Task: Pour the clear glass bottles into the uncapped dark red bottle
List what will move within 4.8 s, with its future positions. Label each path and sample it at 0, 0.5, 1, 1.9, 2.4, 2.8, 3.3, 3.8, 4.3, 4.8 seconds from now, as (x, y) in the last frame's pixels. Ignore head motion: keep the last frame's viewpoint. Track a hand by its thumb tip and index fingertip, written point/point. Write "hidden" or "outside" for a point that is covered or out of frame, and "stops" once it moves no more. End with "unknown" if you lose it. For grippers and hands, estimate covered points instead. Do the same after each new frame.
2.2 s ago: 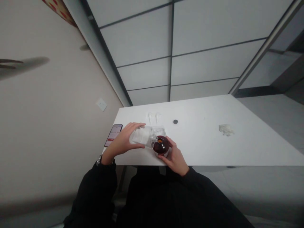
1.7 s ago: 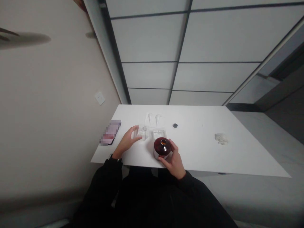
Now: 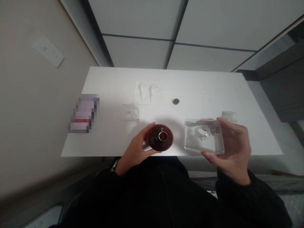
clear square glass bottle: (203, 136) (193, 141) (191, 139) (194, 141) (200, 141) (197, 140) (193, 140) (191, 138) (186, 141) (184, 145)
right hand: (197, 149)/(216, 120) (186, 154)/(201, 124) (185, 156)/(192, 125) (188, 157)/(189, 128) (193, 155)/(192, 131) (191, 152)/(189, 131) (191, 154)/(185, 131) (187, 158)/(180, 130) (187, 153)/(175, 133) (180, 160)/(172, 132)

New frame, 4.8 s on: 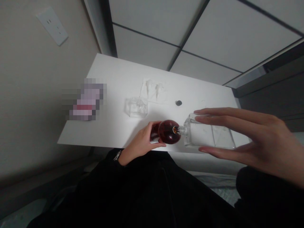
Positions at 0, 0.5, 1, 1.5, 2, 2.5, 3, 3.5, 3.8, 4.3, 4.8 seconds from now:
clear square glass bottle: (209, 133) (210, 134) (209, 133) (207, 133) (207, 131) (205, 131) (204, 130) (204, 131) (208, 132) (206, 131) (214, 128)
dark red round bottle: (167, 132) (167, 131) (167, 131) (166, 130) (166, 131) (166, 131) (166, 131) (166, 131) (167, 131) (164, 129) (162, 128)
right hand: (199, 148)/(194, 123) (198, 149)/(191, 123) (197, 146)/(188, 123) (194, 138)/(187, 121) (192, 138)/(186, 121) (193, 137)/(184, 120) (193, 138)/(183, 121) (193, 139)/(184, 121) (196, 142)/(189, 121) (201, 143)/(223, 117) (216, 137)/(229, 116)

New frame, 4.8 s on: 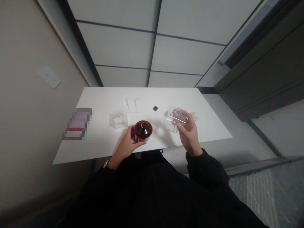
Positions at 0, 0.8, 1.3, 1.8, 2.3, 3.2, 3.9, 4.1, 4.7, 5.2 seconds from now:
clear square glass bottle: (174, 119) (159, 118) (157, 117) (155, 117) (156, 118) (159, 122) (157, 123) (156, 122) (155, 121) (155, 119)
right hand: (176, 125)/(181, 108) (158, 130)/(163, 114) (159, 129)/(160, 116) (159, 128)/(155, 118) (159, 128)/(151, 120) (153, 133)/(147, 113) (151, 134)/(147, 118) (150, 134)/(146, 118) (149, 132)/(146, 116) (148, 126)/(145, 115)

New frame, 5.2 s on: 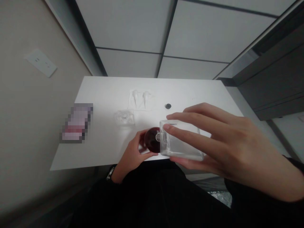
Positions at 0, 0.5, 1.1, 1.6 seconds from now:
clear square glass bottle: (182, 140) (179, 138) (176, 139) (175, 139)
right hand: (171, 150)/(165, 129) (171, 150)/(165, 129) (170, 150)/(161, 133) (169, 151)/(161, 137)

